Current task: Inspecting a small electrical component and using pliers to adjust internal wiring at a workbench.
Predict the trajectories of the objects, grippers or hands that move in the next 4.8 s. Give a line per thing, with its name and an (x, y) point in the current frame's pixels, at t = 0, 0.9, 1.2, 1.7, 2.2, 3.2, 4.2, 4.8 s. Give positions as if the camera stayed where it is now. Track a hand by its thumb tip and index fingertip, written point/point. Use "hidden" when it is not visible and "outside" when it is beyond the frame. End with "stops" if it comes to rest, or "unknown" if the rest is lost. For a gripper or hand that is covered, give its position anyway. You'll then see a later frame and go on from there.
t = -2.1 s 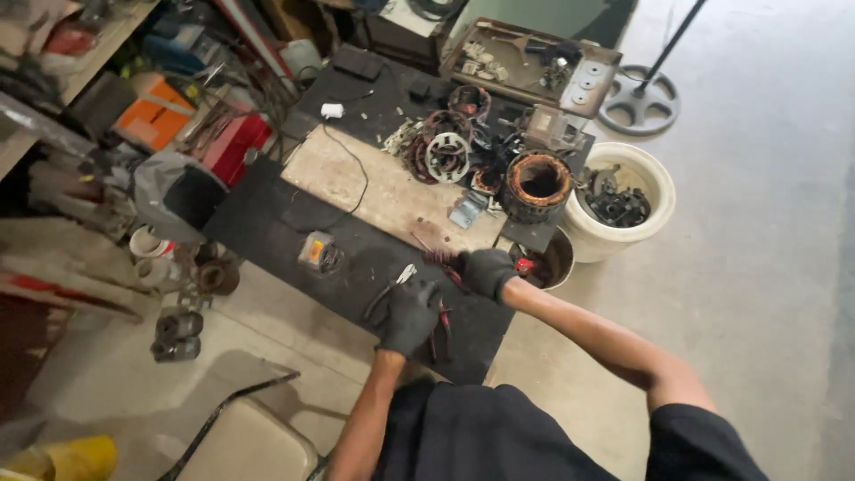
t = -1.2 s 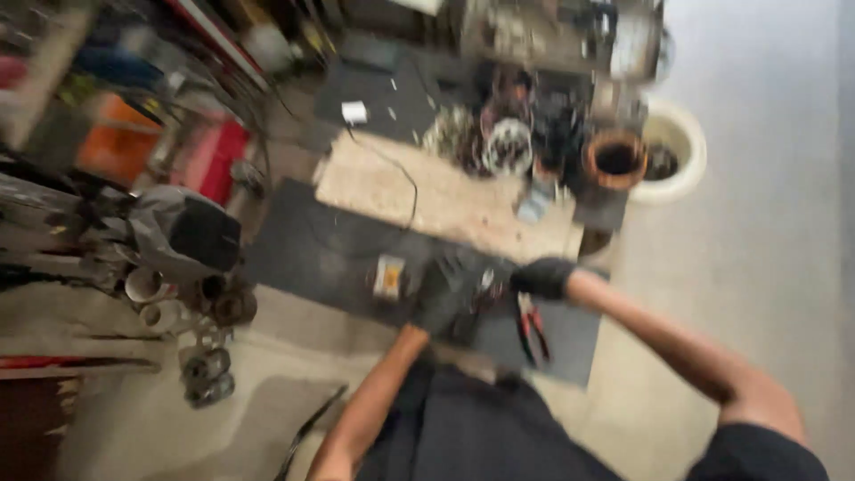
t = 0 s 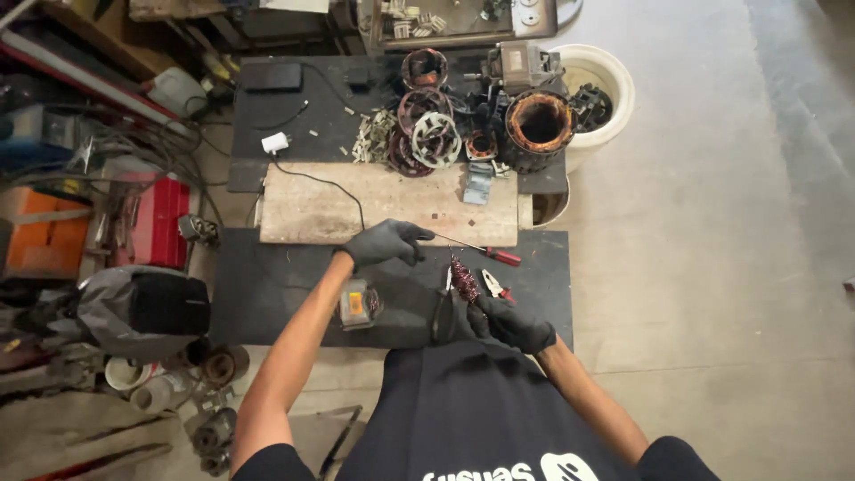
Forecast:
bundle of reddish copper wire: (464, 281) (441, 273) (444, 266) (446, 279) (441, 277) (605, 216) (528, 219) (488, 264)
left hand: (409, 261)/(432, 235) (345, 164)/(359, 169) (346, 194)/(372, 221) (393, 236)/(388, 277) (377, 197)/(368, 180) (392, 192)/(402, 190) (481, 263)/(500, 245) (447, 260)/(444, 269)
right hand: (475, 305)/(474, 320) (456, 290)/(458, 307) (455, 281)/(455, 300) (467, 305)/(460, 295) (466, 295)/(456, 299) (575, 256)/(567, 253) (549, 248)/(552, 239) (508, 270)/(500, 270)

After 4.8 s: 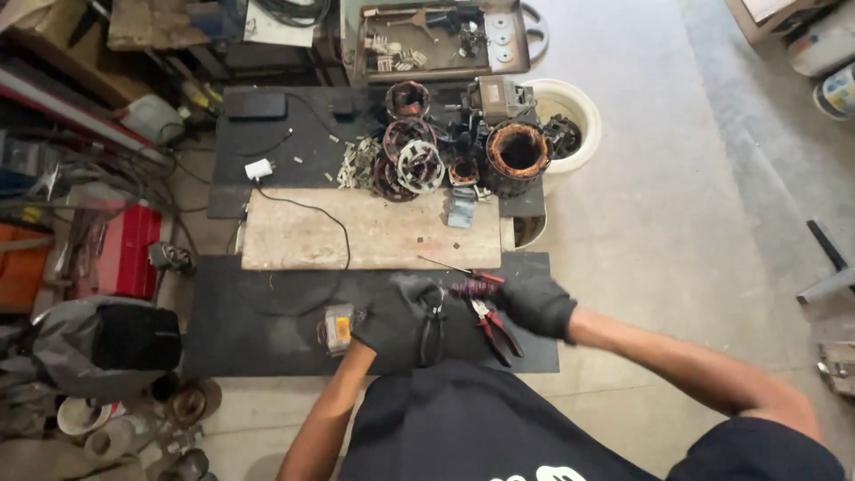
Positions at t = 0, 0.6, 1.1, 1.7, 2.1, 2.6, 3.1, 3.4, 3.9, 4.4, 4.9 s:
bundle of reddish copper wire: (473, 289) (457, 316) (448, 302) (430, 335) (405, 319) (407, 312) (387, 320) (371, 326) (375, 312) (368, 311) (371, 323)
left hand: (433, 286)/(431, 295) (438, 291)/(443, 285) (431, 312)/(433, 298) (412, 327)/(402, 334) (424, 323)/(401, 313) (420, 342)/(414, 320) (352, 306)/(348, 300) (369, 313)/(370, 293) (370, 289)/(367, 291) (365, 296)/(375, 288) (381, 307)/(383, 299)
right hand: (492, 294)/(485, 294) (489, 309)/(490, 303) (473, 309)/(471, 300) (445, 299)/(446, 289) (426, 307)/(428, 300) (399, 301)/(398, 309) (391, 297)/(381, 317) (384, 307)/(362, 322) (364, 317)/(383, 319) (381, 315)/(369, 329) (413, 331)/(449, 324)

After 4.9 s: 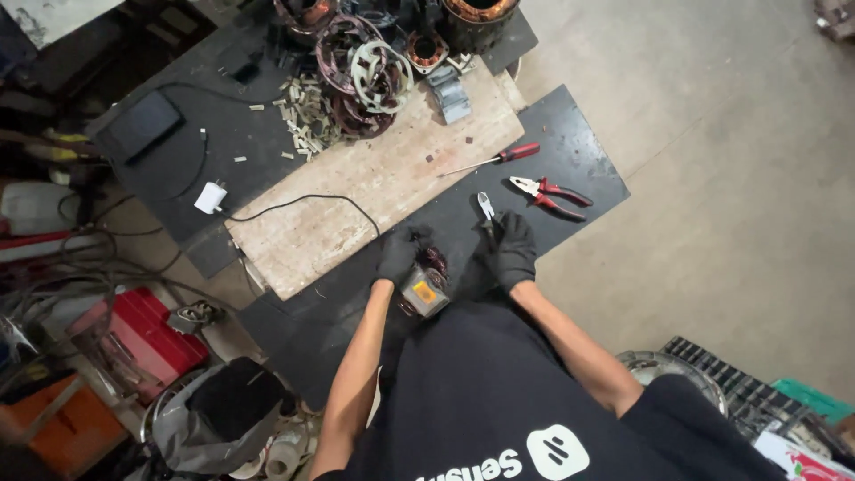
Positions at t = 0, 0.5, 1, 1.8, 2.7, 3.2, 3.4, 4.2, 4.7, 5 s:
bundle of reddish copper wire: (434, 259) (436, 255) (436, 253) (432, 239) (402, 265) (471, 286) hidden hidden hidden hidden
black-handled cutting pliers: (493, 222) (483, 288) (458, 283) (460, 272) (504, 259) (489, 240) stops
left hand: (433, 240)/(429, 231) (433, 234)/(435, 228) (440, 233)/(435, 224) (430, 225)/(424, 218) (371, 279)/(376, 282) (446, 274)/(446, 275) (392, 293)/(391, 288) (491, 316)/(487, 309) (400, 379)/(406, 372) (374, 335)/(374, 331)
right hand: (482, 244)/(510, 215) (492, 302)/(486, 300) (460, 293)/(457, 296) (460, 295)/(469, 297) (429, 254)/(420, 249) (513, 286)/(498, 277) (569, 271)/(552, 260) (609, 284)/(584, 277) (473, 351)/(472, 333) (465, 302)/(464, 294)

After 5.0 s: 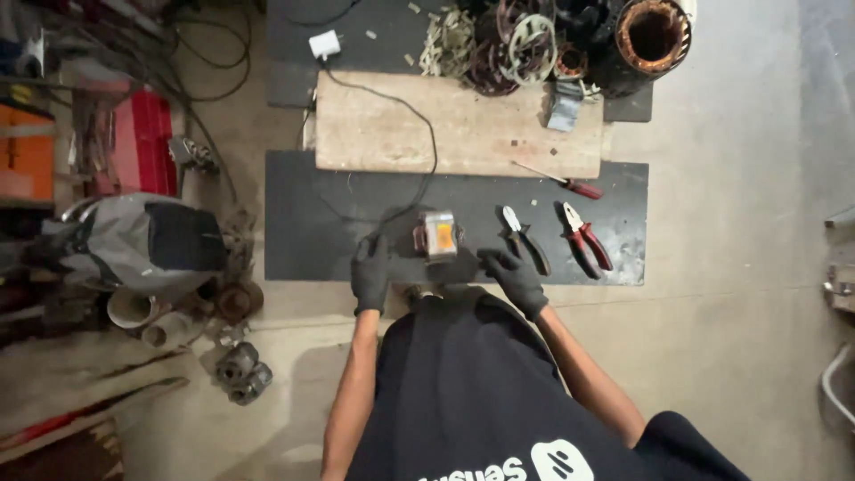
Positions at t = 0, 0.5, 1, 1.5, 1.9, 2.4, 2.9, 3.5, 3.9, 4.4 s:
left hand: (382, 232)/(381, 234) (387, 233)/(384, 235) (395, 224)/(405, 220) (410, 240)/(407, 240) (413, 244)/(415, 238) (409, 238)/(405, 233) (417, 223)/(411, 225) (418, 247)/(415, 242) (398, 234)/(400, 228) (410, 239)/(408, 233)
right hand: (478, 256)/(477, 253) (463, 220)/(461, 210) (462, 215)/(454, 209) (462, 215)/(466, 217) (452, 233)/(450, 223) (446, 228)/(449, 223) (442, 227)/(447, 222) (443, 230)/(445, 219) (443, 230)/(448, 223) (453, 223)/(452, 216)

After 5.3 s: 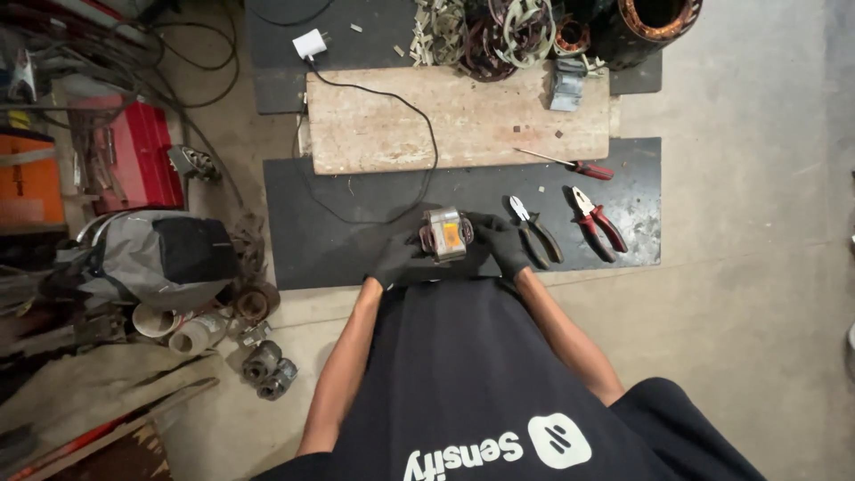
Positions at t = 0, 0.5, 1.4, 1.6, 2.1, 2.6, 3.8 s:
left hand: (424, 242)/(428, 233) (430, 228)/(426, 225) (412, 234)/(411, 234) (410, 233)/(410, 236) (418, 243)/(419, 237) (427, 246)/(426, 238) (430, 223)/(425, 223)
right hand: (469, 222)/(469, 218) (454, 225)/(457, 216) (460, 228)/(464, 219) (457, 227)/(459, 218) (472, 234)/(474, 224) (464, 225)/(466, 217) (447, 227)/(450, 220)

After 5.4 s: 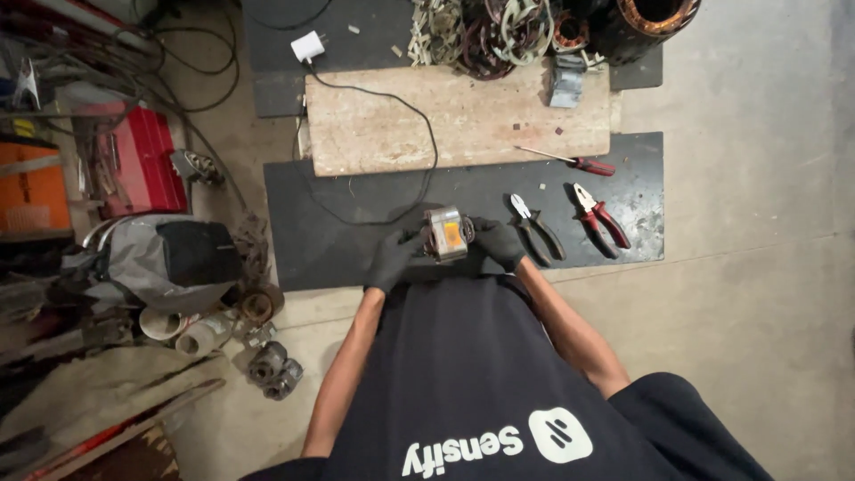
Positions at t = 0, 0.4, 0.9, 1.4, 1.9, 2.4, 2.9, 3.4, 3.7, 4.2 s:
right hand: (453, 230)/(457, 226) (465, 228)/(466, 223) (467, 228)/(468, 216) (447, 227)/(449, 218) (471, 232)/(472, 218) (473, 229)/(470, 226) (473, 229)/(472, 226) (469, 221)/(471, 220) (459, 217)/(463, 213) (451, 229)/(458, 219)

